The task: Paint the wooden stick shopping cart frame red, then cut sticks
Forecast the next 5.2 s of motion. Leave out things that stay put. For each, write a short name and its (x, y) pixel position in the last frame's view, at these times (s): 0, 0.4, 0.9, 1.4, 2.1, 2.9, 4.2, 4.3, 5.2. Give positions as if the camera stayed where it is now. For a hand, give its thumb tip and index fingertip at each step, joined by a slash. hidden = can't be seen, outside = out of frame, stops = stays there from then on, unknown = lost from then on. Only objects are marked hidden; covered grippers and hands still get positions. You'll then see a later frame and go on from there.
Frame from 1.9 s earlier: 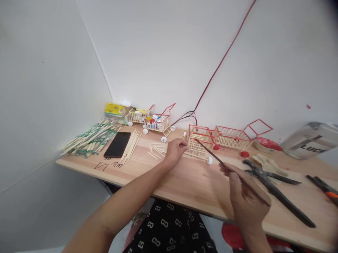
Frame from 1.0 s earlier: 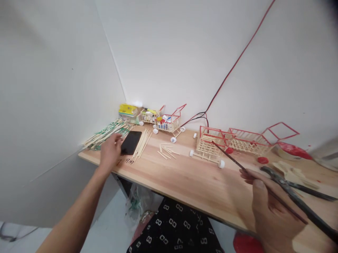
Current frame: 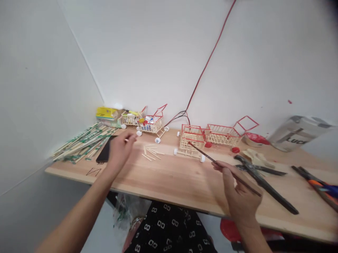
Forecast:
thin brown paintbrush: (224, 168) (218, 163) (212, 159) (241, 166) (247, 171) (253, 167) (257, 165) (255, 166) (253, 168)
left hand: (135, 137)/(137, 139) (176, 148)/(178, 145) (180, 148)/(179, 144) (181, 148)/(179, 144) (181, 147)/(180, 145) stops
right hand: (224, 170)/(218, 164) (218, 167)/(212, 160) (217, 164)/(211, 157) (245, 174)/(235, 165) (251, 177)/(244, 167) (252, 171)/(245, 162) (256, 169)/(248, 159) (255, 169)/(247, 160) (250, 169)/(243, 161)

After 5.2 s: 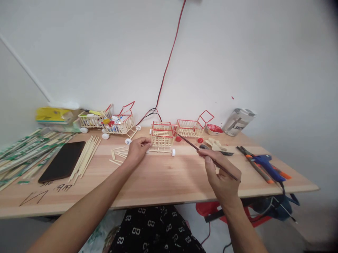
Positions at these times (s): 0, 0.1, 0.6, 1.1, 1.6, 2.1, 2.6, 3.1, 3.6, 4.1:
thin brown paintbrush: (208, 157) (206, 155) (208, 154) (211, 153) (213, 152) (205, 155) (177, 148) (176, 147) (177, 148) (174, 153)
right hand: (206, 158)/(200, 152) (206, 158)/(200, 152) (207, 157)/(202, 150) (213, 157)/(208, 149) (215, 156)/(210, 148) (206, 159)/(201, 151) (179, 152)/(172, 147) (179, 151)/(173, 146) (179, 151)/(173, 146) (178, 158)/(170, 153)

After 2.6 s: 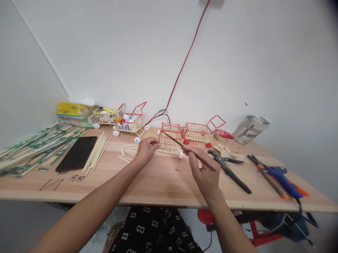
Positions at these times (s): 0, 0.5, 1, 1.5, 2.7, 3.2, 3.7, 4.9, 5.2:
thin brown paintbrush: (189, 150) (188, 150) (189, 150) (185, 155) (184, 155) (183, 156) (181, 159) (194, 162) (206, 167)
right hand: (191, 155)/(184, 149) (190, 154)/(185, 148) (190, 154)/(185, 148) (189, 160)/(182, 155) (187, 163)/(180, 156) (186, 164)/(179, 157) (185, 166)/(178, 160) (196, 169)/(190, 162) (206, 172)/(201, 165)

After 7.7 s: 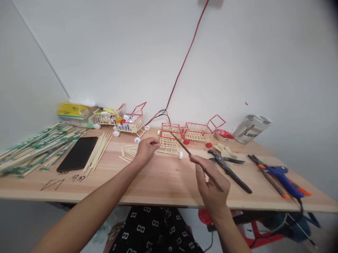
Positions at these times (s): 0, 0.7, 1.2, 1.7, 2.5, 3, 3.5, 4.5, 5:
thin brown paintbrush: (196, 161) (207, 163) (210, 165) (219, 151) (227, 138) (219, 137) stops
left hand: (159, 144)/(159, 145) (159, 144)/(159, 145) (159, 144)/(159, 145) (159, 145)/(160, 144) (160, 145)/(159, 145) (160, 145)/(159, 144) (160, 145)/(160, 145) (163, 149)/(163, 150) (169, 156)/(173, 155)
right hand: (197, 167)/(192, 158) (208, 169)/(205, 160) (213, 172)/(209, 163) unknown

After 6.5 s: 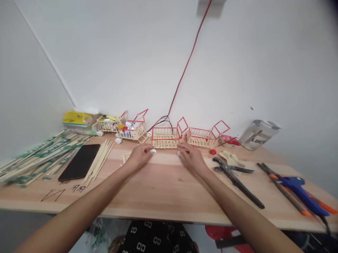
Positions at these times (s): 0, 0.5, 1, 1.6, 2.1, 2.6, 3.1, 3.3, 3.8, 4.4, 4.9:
empty stick shopping cart with white wheels: (166, 139) (169, 138) (171, 135) (171, 134) (172, 134) (173, 134) (173, 134) (173, 135) (177, 134) stops
left hand: (153, 153)/(155, 150) (154, 152)/(158, 149) (155, 148)/(160, 147) (156, 148)/(161, 141) (157, 149)/(161, 141) (158, 150)/(162, 141) (158, 145)/(159, 137) (159, 144)/(161, 138) (163, 144)/(167, 138) (160, 142)/(163, 138) (152, 151)/(155, 152)
right hand: (181, 150)/(176, 146) (183, 151)/(181, 149) (183, 149)/(181, 144) (183, 150)/(181, 144) (195, 146)/(192, 145) (197, 147)/(195, 143) (197, 144)/(197, 140) (198, 144)/(196, 141) (198, 144)/(199, 142) (200, 148)/(197, 149) (174, 159)/(173, 161)

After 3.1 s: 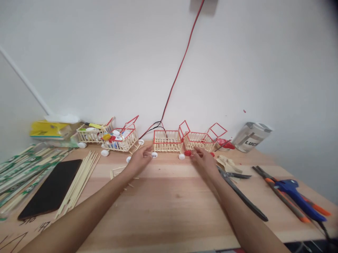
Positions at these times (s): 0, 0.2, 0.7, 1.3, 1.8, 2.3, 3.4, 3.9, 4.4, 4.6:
left hand: (152, 156)/(152, 146) (152, 155)/(154, 148) (157, 154)/(161, 147) (154, 153)/(157, 147) (145, 166)/(149, 165) (156, 181)/(147, 188) (168, 213)/(165, 199) (151, 157)/(154, 150) (158, 155)/(163, 148) (158, 156)/(161, 149)
right hand: (194, 152)/(193, 147) (195, 151)/(192, 148) (195, 152)/(195, 148) (197, 156)/(194, 157) (170, 172)/(169, 174) (164, 168)/(161, 172) (155, 181)/(143, 183) (188, 148)/(190, 144) (191, 153)/(186, 150) (191, 154)/(186, 152)

